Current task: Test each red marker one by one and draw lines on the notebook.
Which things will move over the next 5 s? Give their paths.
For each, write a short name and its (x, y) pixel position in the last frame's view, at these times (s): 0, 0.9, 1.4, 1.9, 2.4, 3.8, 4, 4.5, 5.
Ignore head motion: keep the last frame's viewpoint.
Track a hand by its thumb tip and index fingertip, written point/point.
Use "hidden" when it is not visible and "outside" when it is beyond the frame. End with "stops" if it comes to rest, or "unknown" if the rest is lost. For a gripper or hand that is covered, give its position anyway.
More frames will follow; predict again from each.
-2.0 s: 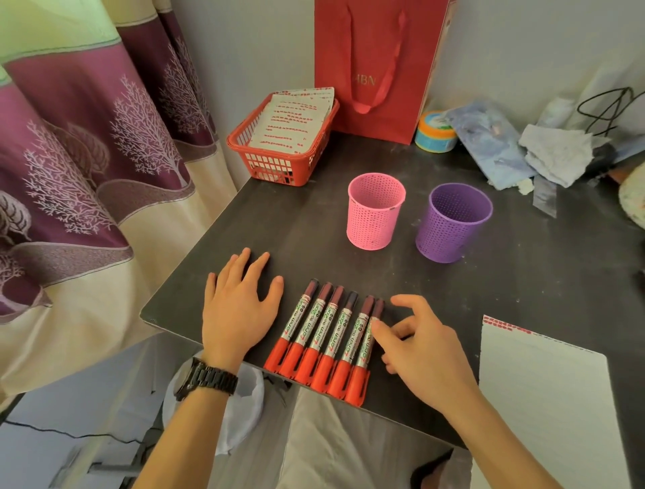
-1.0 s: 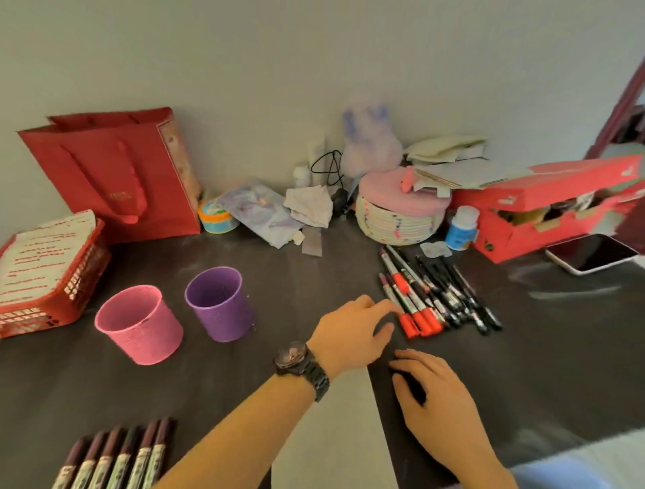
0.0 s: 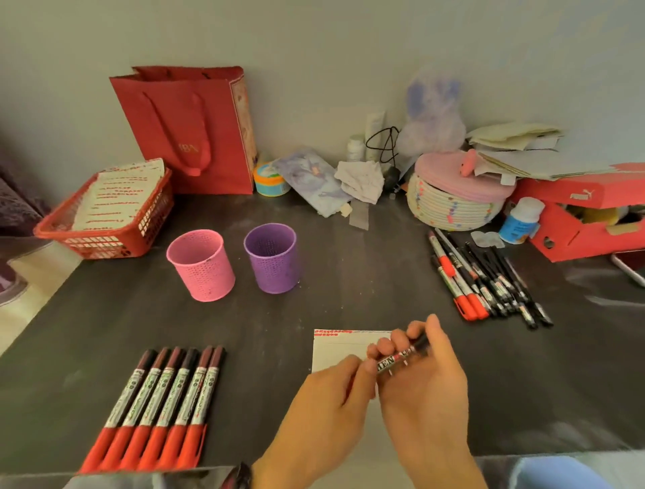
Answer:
red marker with white label: (394, 360) (442, 308) (385, 302) (380, 315) (379, 317) (392, 303) (392, 310) (381, 326) (353, 332)
red marker cap: (352, 382) (305, 369) (313, 337) (307, 336) (307, 335) (305, 334) (291, 329) (302, 331) (315, 336)
left hand: (375, 364)/(370, 392) (330, 373)/(331, 361) (336, 355)/(321, 323) (340, 358)/(318, 329) (340, 357)/(317, 330) (338, 352)/(318, 330) (309, 326)/(308, 335) (321, 339)/(315, 322) (330, 344)/(332, 323)
right hand: (426, 315)/(409, 340) (464, 256)/(449, 271) (364, 285)/(371, 295) (355, 305)/(362, 322) (352, 308)/(356, 320) (372, 285)/(374, 307) (389, 308)/(371, 305) (383, 311)/(378, 330) (360, 323)/(355, 333)

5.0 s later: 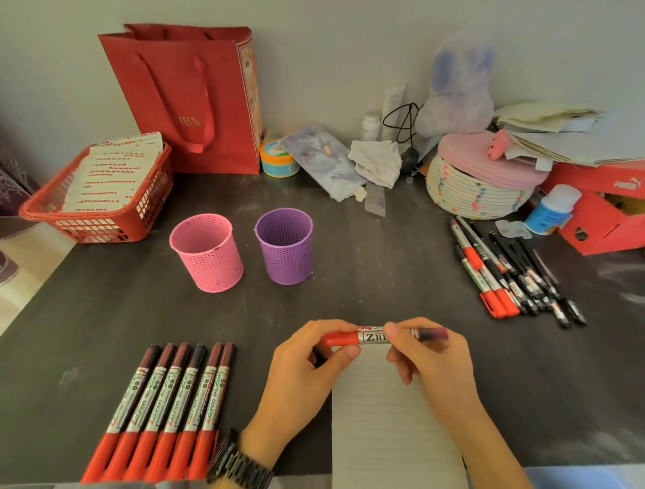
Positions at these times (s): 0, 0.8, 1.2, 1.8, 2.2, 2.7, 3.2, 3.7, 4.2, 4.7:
red marker with white label: (384, 336) (321, 355) (321, 401) (296, 395) (245, 411) (239, 406) (240, 400) (236, 404) stops
red marker cap: (341, 339) (281, 330) (303, 387) (243, 430) (230, 466) (225, 454) (226, 448) stops
red marker cap: (474, 259) (474, 259) (474, 259) (474, 259) (474, 259) (474, 259) (474, 259) (474, 259) (474, 259) (458, 247)
left hand: (356, 347)/(357, 323) (272, 310)/(288, 267) (262, 283)/(245, 349) (241, 441)/(255, 403) (138, 449)/(144, 399) (201, 463)/(204, 413) (211, 470)/(203, 413) (223, 435)/(221, 382) (447, 296)/(448, 269) (472, 249)/(470, 250)
right hand: (391, 325)/(383, 334) (339, 371)/(321, 362) (338, 411)/(325, 417) (314, 375)/(324, 354) (244, 364)/(246, 332) (230, 363)/(242, 322) (232, 360)/(245, 324) (278, 353)/(287, 324) (474, 363)/(477, 335) (475, 359)/(474, 331)

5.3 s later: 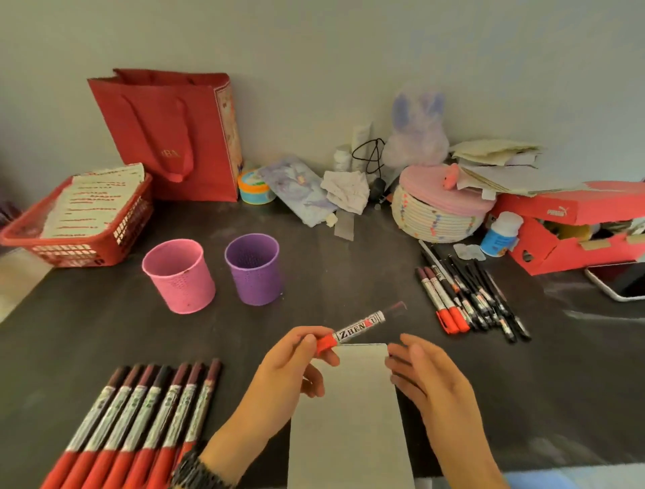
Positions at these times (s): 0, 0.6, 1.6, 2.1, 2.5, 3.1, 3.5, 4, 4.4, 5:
red marker with white label: (357, 328) (356, 411) (376, 317) (371, 328) (367, 329) (369, 328) (369, 327) (378, 324) (379, 317) (380, 348)
red marker cap: (324, 344) hidden (305, 357) (303, 351) (302, 351) (302, 351) (302, 350) (302, 351) (299, 352) (299, 365)
left hand: (309, 338)/(335, 340) (313, 402)/(292, 444) (318, 366)/(307, 352) (318, 361)/(305, 347) (319, 361)/(305, 345) (319, 359)/(306, 344) (319, 361)/(305, 346) (319, 360)/(306, 344) (321, 362)/(308, 347) (313, 362)/(312, 369)
right hand: (404, 355)/(391, 340) (370, 361)/(373, 414) (347, 295)/(344, 314) (343, 319)/(347, 338) (340, 319)/(343, 338) (340, 321)/(342, 338) (341, 320)/(345, 337) (349, 315)/(353, 333) (372, 303)/(353, 303) (381, 331)/(370, 347)

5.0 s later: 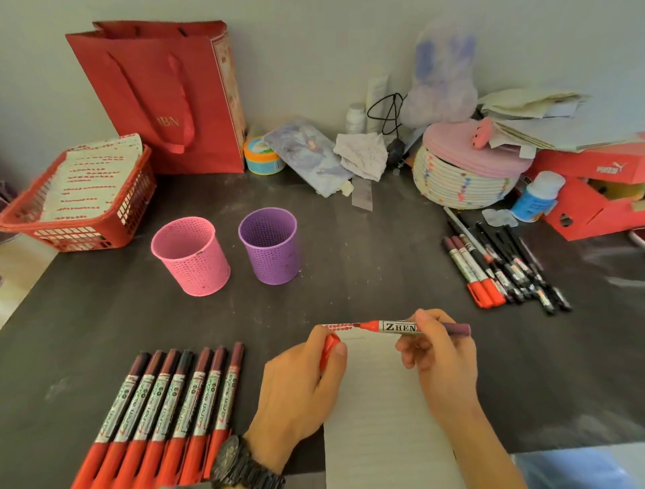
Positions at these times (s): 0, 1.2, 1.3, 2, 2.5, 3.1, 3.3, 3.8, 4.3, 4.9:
red marker with white label: (414, 328) (355, 361) (356, 362) (341, 408) (303, 446) (284, 385) (251, 396) (242, 410) stops
red marker cap: (329, 349) (306, 352) (307, 351) (306, 369) (283, 427) (245, 416) (223, 452) (232, 454) stops
left hand: (345, 347)/(342, 352) (327, 351)/(338, 339) (327, 346)/(337, 338) (241, 287)/(286, 266) (241, 306)/(239, 365) (246, 407)/(263, 379) (222, 427)/(239, 393) (86, 361)/(74, 340) (86, 361)/(74, 340) (92, 365)/(87, 344)
right hand: (417, 311)/(405, 327) (370, 364)/(345, 350) (369, 363)/(343, 347) (363, 425)/(324, 415) (331, 444)/(296, 442) (298, 358)/(319, 332) (263, 355)/(283, 327) (233, 365)/(246, 334) (229, 356)/(235, 338) (289, 342)/(283, 322)

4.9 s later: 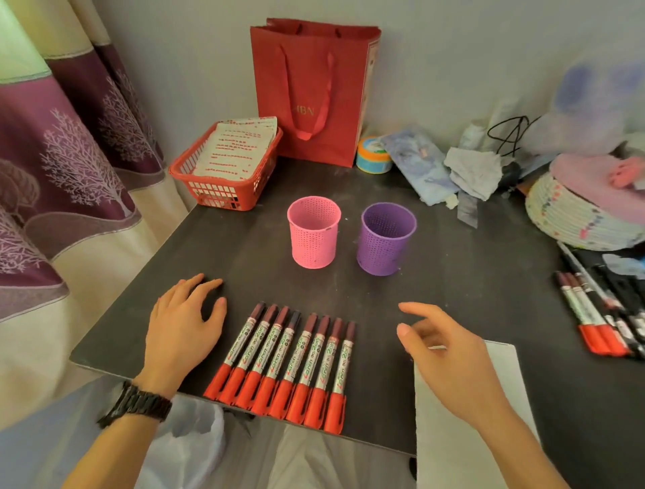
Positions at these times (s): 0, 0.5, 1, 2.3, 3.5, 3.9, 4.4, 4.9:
red marker with white label: (579, 312) (579, 312) (584, 314) (528, 390) (533, 325) (511, 330) (501, 330) (501, 331)
red marker cap: (593, 339) (593, 339) (595, 342) (463, 394) (424, 338) (418, 341) stops
left hand: (221, 302)/(217, 284) (480, 322)/(491, 307) (600, 321)/(594, 314) (505, 391)/(453, 408) (445, 360)/(430, 343) (443, 362)/(429, 340) stops
right hand: (399, 328)/(397, 309) (540, 401)/(544, 373) (558, 382)/(548, 365) (552, 334)/(545, 383) (574, 290)/(498, 310) (479, 311)/(491, 335) (474, 316)/(482, 336) (472, 315)/(482, 336)

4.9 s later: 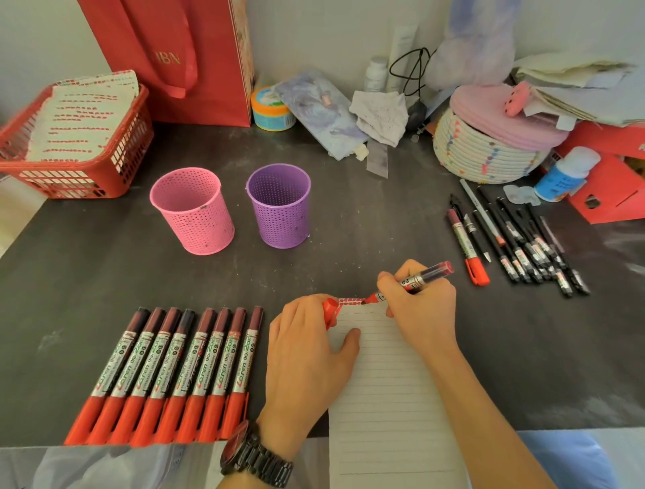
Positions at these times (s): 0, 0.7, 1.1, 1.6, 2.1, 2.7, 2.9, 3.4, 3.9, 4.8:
red marker with white label: (411, 284) (412, 284) (435, 271) (440, 308) (434, 316) (395, 328) (407, 327) (395, 343) (338, 372) (305, 360)
red marker cap: (331, 311) (330, 310) (331, 312) (335, 323) (348, 330) (350, 336) (358, 334) (335, 327) (304, 333) (236, 362)
left hand: (357, 328)/(338, 306) (357, 328)/(338, 307) (358, 328)/(342, 310) (353, 329)/(349, 312) (364, 335)/(364, 315) (375, 347)/(371, 319) (380, 341)/(378, 316) (362, 348)/(369, 317) (277, 221)/(291, 293) (272, 350)/(297, 336)
right hand: (383, 274)/(393, 295) (388, 275)/(397, 293) (425, 254)/(406, 259) (442, 292)/(435, 308) (441, 295)/(424, 314) (402, 307)/(398, 318) (427, 308)/(409, 324) (405, 358)/(381, 328) (355, 391)/(326, 382) (313, 367)/(300, 345)

